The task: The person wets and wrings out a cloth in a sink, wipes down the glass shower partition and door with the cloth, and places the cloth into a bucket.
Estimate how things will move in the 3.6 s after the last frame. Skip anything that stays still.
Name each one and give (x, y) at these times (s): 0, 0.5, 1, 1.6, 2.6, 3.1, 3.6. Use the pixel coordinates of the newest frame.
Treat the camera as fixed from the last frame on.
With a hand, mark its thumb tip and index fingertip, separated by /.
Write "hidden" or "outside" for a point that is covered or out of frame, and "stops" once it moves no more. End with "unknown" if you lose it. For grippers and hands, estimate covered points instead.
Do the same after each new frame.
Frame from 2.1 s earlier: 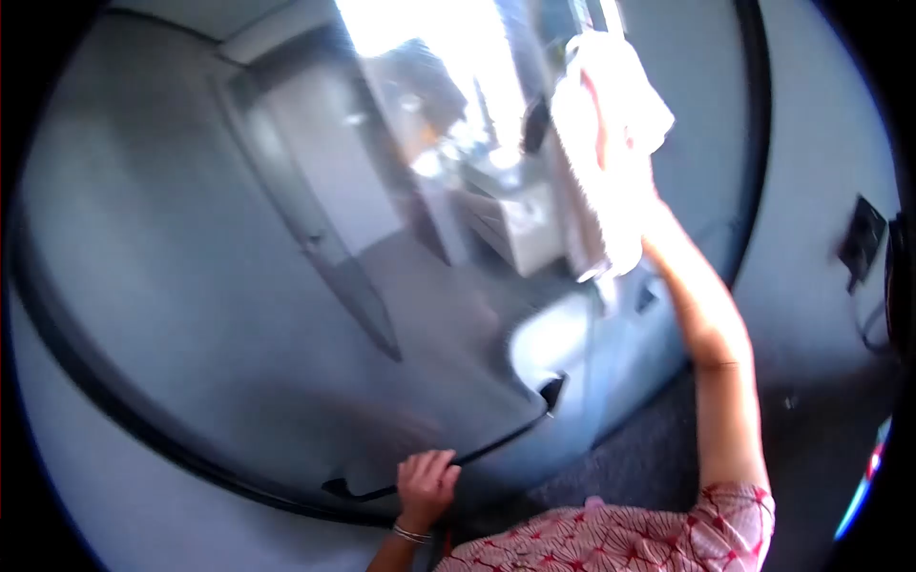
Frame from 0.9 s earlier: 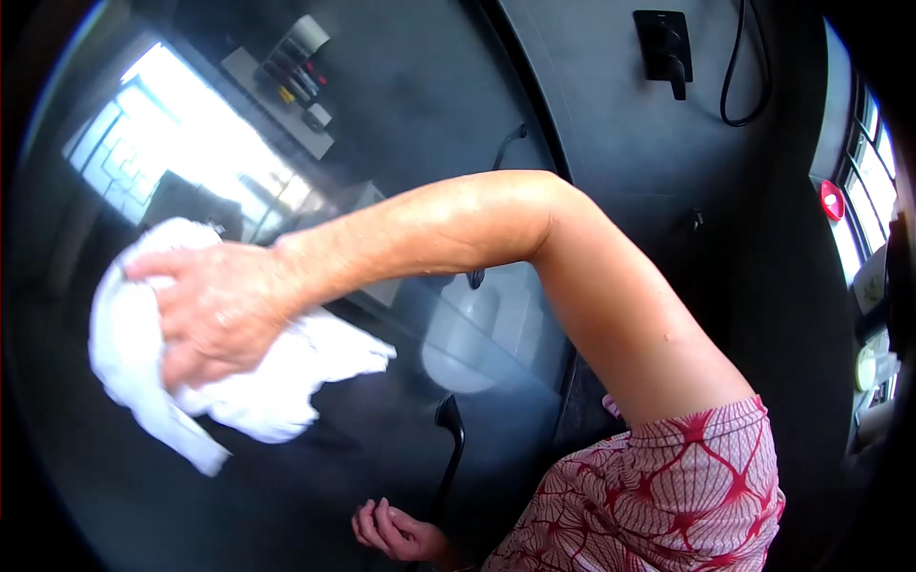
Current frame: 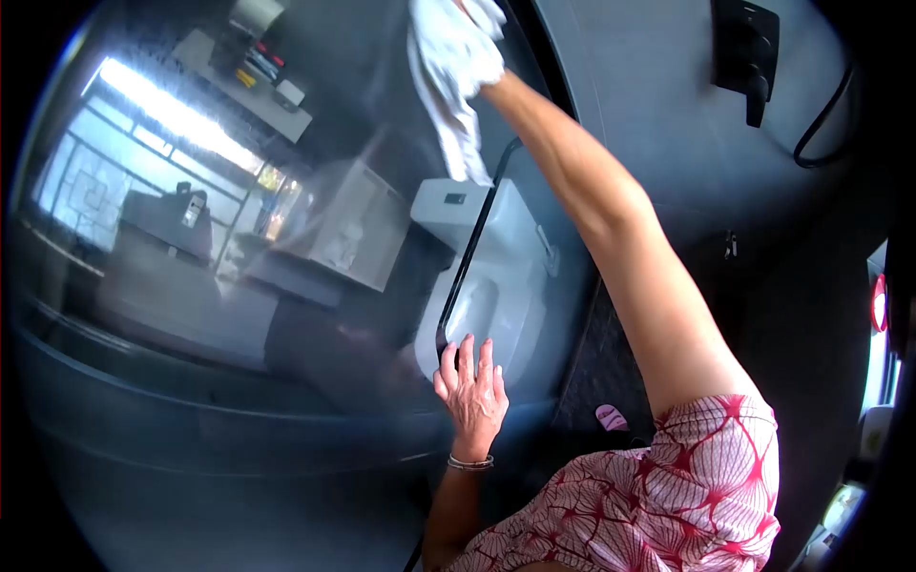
white cloth: (452, 71) (516, 227) (342, 328) (443, 318) (559, 378) (564, 384) (537, 403)
white plastic bucket with dark label: hidden hidden (688, 480) (688, 480) (688, 480) (675, 462) (681, 367)
left hand: (499, 370)/(489, 341) (491, 383)/(493, 369) (483, 404)/(487, 398) (484, 401)/(486, 396) (540, 366)/(557, 367) (548, 371)/(563, 373) (520, 391)/(538, 392)
right hand: (429, 36)/(427, 8) (512, 206)/(516, 189) (323, 379)/(295, 330) (433, 294)/(432, 264) (662, 447)/(664, 435) (674, 443)/(674, 439) (709, 388)/(725, 380)

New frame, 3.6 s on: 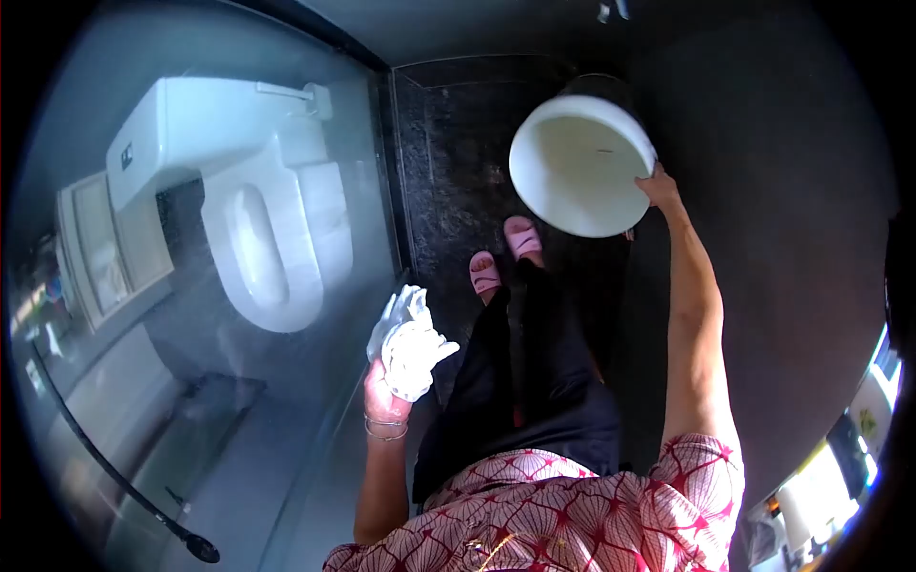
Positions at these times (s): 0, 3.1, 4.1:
white plastic bucket with dark label: (582, 163) (657, 173) (657, 173)
left hand: (377, 349)/(401, 330) (312, 418)/(292, 413) (313, 424)/(289, 424)
right hand: (637, 179)/(652, 161) (184, 389)/(148, 400) (224, 463)/(211, 484)

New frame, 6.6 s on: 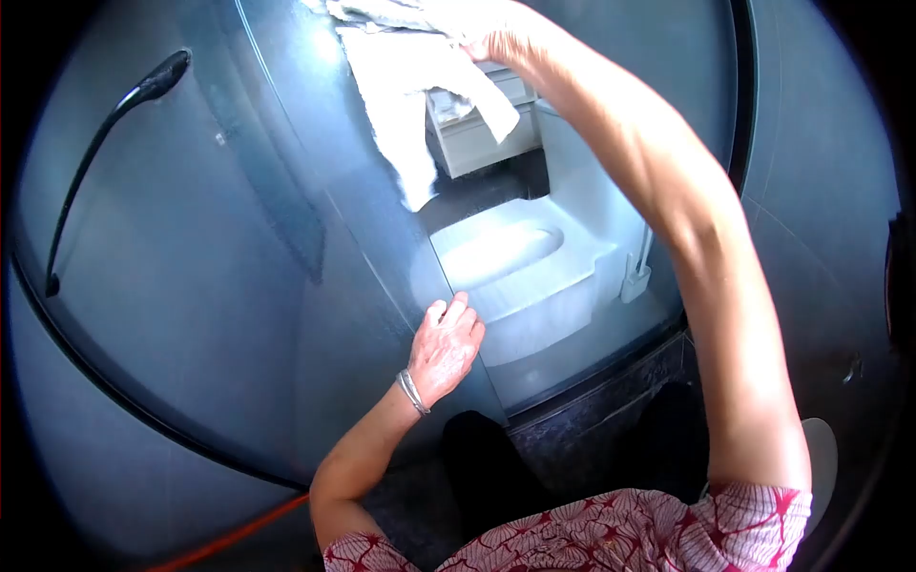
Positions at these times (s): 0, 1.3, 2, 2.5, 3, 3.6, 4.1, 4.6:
white cloth: (408, 71) (511, 327) (509, 358) (520, 374) (514, 396) (552, 307) (554, 315) (557, 323)
left hand: (469, 341)/(475, 330) (396, 272)/(413, 254) (430, 215)/(439, 176) (428, 222)/(438, 184) (409, 218)/(419, 187) (394, 216)/(406, 193) (403, 205)/(429, 180) (409, 197)/(438, 167)
right hand: (365, 32)/(356, 11) (482, 310)/(471, 312) (494, 359)/(500, 357) (498, 376)/(496, 378) (495, 393)/(497, 396) (592, 344)/(586, 343) (599, 277)/(601, 252) (538, 342)/(533, 336)

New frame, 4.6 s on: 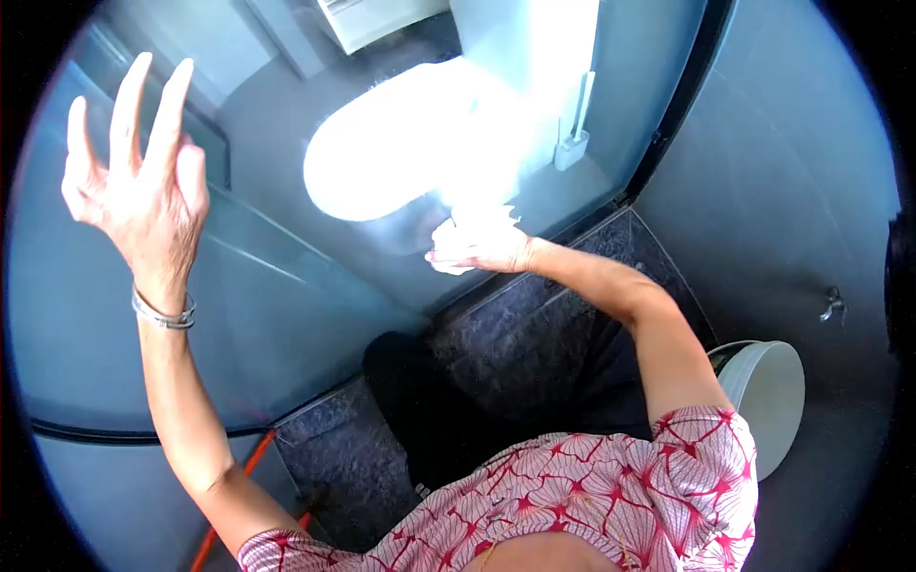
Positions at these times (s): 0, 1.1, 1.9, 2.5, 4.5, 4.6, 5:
white cloth: (472, 229) (439, 151) hidden (527, 93) hidden (642, 111) (630, 160)
left hand: (162, 140)/(189, 72) (191, 146)/(195, 70) (352, 99)/(280, 45) (396, 80)/(247, 55) unknown
right hand: (447, 258)/(441, 249) (442, 174)/(439, 136) unknown

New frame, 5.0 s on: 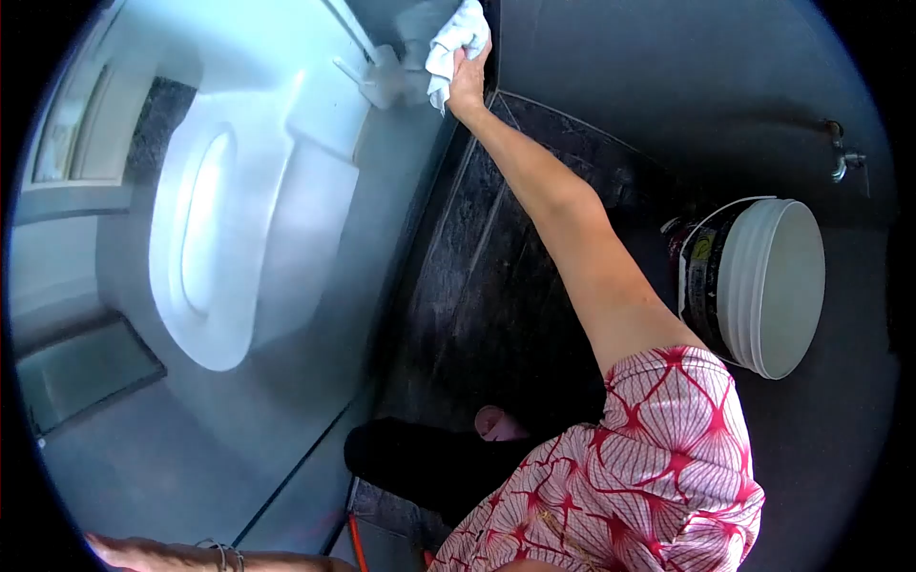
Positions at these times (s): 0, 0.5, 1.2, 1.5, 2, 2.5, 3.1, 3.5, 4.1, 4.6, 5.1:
white cloth: (455, 50) (436, 172) (360, 302) (289, 372) (168, 471) (139, 484) (328, 340) (105, 391) (111, 337) (353, 262) (351, 251)
right hand: (455, 51)/(486, 30) (433, 167)/(435, 164) (353, 294)/(348, 305) (285, 366)/(277, 373) (172, 428)/(170, 429) (175, 491)/(160, 456) (337, 332)/(333, 318) (121, 361)/(129, 346) (93, 278)/(63, 277) (355, 251)/(335, 248) unknown

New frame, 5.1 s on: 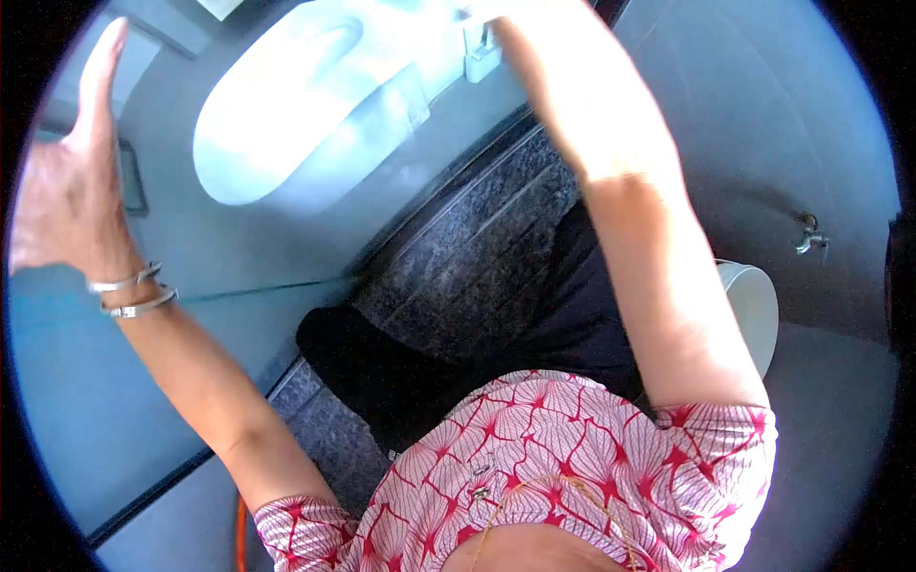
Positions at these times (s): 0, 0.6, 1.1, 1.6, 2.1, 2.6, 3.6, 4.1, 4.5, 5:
white cloth: (415, 204) (416, 193) (443, 126) (432, 147) (426, 176) (459, 181) (426, 157) outside (342, 37) (349, 96)
right hand: outside (413, 205)/(408, 186) (415, 97)/(421, 83) (413, 117)/(427, 99) (421, 172)/(430, 154) (457, 170)/(440, 148) (494, 125)/(478, 86) outside unknown

